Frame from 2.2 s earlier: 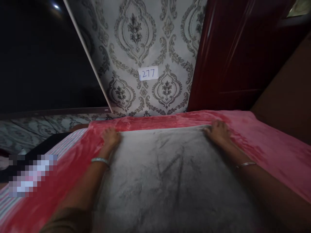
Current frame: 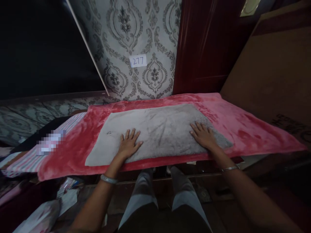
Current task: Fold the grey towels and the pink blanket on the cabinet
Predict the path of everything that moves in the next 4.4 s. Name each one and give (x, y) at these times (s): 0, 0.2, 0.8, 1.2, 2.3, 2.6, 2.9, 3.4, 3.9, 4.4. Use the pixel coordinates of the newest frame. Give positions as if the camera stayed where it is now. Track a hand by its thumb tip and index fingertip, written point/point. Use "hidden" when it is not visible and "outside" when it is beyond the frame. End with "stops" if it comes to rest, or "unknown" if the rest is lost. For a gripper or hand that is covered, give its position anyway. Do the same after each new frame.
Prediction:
left hand: (142, 141)/(139, 132) (166, 138)/(163, 128) (160, 145)/(154, 134) (121, 144)/(115, 137) (115, 134)/(112, 129) (103, 141)/(101, 136) (96, 150)/(94, 151) (94, 150)/(92, 154) (94, 150)/(92, 155) (92, 150)/(92, 152)
right hand: (191, 130)/(191, 123) (191, 131)/(190, 124) (191, 132)/(191, 125) (192, 131)/(192, 124) (188, 124)/(188, 119) (188, 124)/(188, 118) (191, 132)/(190, 126) (195, 152)/(190, 141) (187, 152)/(177, 148) (206, 149)/(200, 140)

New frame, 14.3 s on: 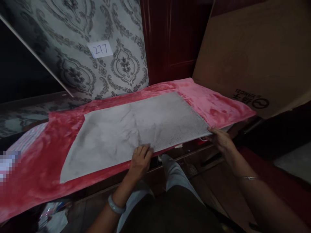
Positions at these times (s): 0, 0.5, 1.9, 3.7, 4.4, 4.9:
grey towel: (137, 129) (140, 129) (145, 129) (143, 133) (142, 137) (147, 131)
left hand: (150, 153)/(153, 151) (142, 154)/(150, 141) (137, 126)/(137, 120) (83, 121)/(83, 120) (108, 115)/(104, 112) unknown
right hand: (206, 128)/(210, 128) (207, 127)/(212, 130) (159, 120)/(155, 118) (157, 105)/(157, 103) (166, 100)/(168, 96) (178, 106)/(178, 103)

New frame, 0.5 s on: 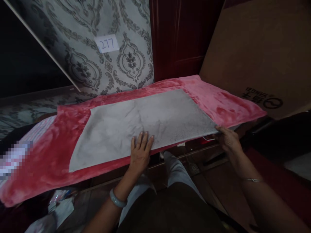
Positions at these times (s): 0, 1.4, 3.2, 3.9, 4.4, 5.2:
grey towel: (143, 125) (148, 125) (146, 129) (145, 134) (151, 128) (144, 125)
left hand: (146, 149)/(154, 137) (141, 122)/(141, 116) (89, 115)/(88, 114) (113, 110)/(109, 107) unknown
right hand: (213, 125)/(217, 129) (163, 117)/(159, 114) (162, 102)/(161, 100) (170, 97)/(173, 93) (183, 104)/(183, 101) (155, 135)/(150, 128)

